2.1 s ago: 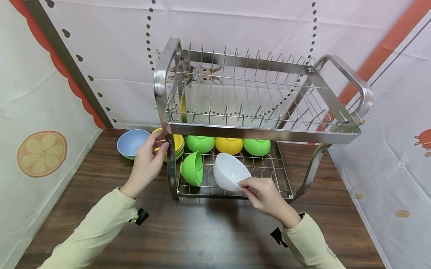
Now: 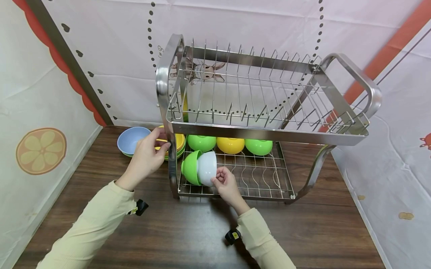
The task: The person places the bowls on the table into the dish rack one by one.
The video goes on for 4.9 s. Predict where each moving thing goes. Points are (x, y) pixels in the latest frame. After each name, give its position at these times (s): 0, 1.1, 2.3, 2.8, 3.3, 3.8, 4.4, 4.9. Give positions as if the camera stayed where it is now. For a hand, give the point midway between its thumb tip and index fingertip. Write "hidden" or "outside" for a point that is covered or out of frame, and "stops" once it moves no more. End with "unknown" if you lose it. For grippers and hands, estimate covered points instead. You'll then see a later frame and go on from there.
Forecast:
left hand: (165, 138) (166, 138) (166, 138) (166, 138) (166, 138) (166, 139) (166, 139) (153, 126)
right hand: (210, 178) (205, 184) (227, 180) (300, 167) (319, 164) stops

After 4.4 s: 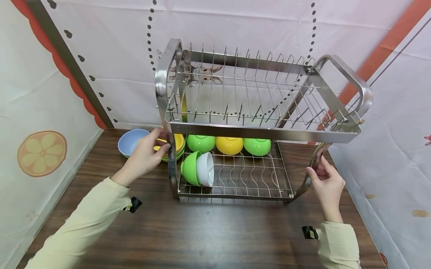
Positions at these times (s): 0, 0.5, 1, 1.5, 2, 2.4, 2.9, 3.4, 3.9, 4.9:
blue bowl: (131, 141) (131, 141) (131, 141) (131, 141) (131, 141) (131, 141) (138, 140) (138, 139) (135, 141) (141, 156)
left hand: (165, 140) (152, 127) (122, 119) (112, 136) unknown

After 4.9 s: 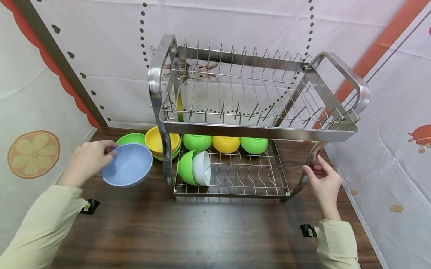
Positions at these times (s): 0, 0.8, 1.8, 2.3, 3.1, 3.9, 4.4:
blue bowl: (127, 165) (144, 192) (183, 199) (198, 194) (207, 191) (210, 187) (225, 173)
left hand: (113, 151) (134, 173) (169, 181) (181, 178) (190, 177) (195, 170) (155, 135)
right hand: (310, 161) (310, 162) (310, 161) (306, 164) (206, 213) (217, 210) (226, 191)

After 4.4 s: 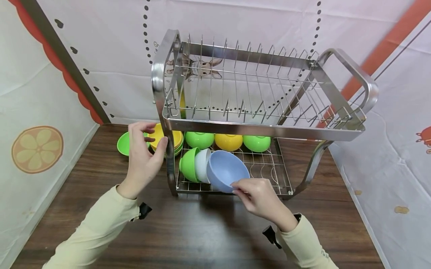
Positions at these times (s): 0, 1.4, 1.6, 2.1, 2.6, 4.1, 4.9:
blue bowl: (228, 172) (224, 163) (222, 163) (220, 165) (217, 166) stops
left hand: (158, 132) (167, 138) stops
right hand: (229, 190) (231, 168) (228, 169) (224, 171) (220, 174) (221, 172) (327, 151)

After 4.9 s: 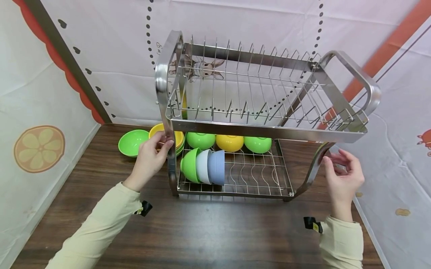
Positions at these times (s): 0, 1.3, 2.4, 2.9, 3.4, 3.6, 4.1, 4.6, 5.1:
left hand: (169, 139) (168, 141) (115, 121) (115, 135) (119, 150) stops
right hand: (329, 153) (317, 159) stops

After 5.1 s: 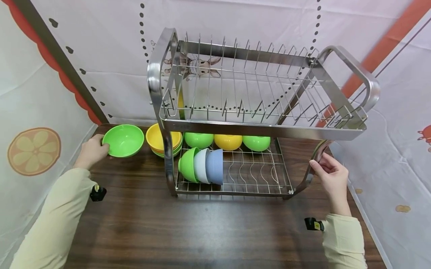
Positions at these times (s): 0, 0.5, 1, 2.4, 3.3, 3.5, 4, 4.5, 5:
green bowl: (123, 140) (123, 147) (124, 162) (170, 185) (199, 186) (203, 187) (207, 186) stops
left hand: (101, 140) (103, 141) (110, 149) (157, 169) (183, 173) (186, 172) (190, 174) (190, 175) (194, 171)
right hand: (313, 157) (313, 157) (313, 157) (314, 158) (294, 156) (253, 175) (207, 211) (213, 209) (215, 210)

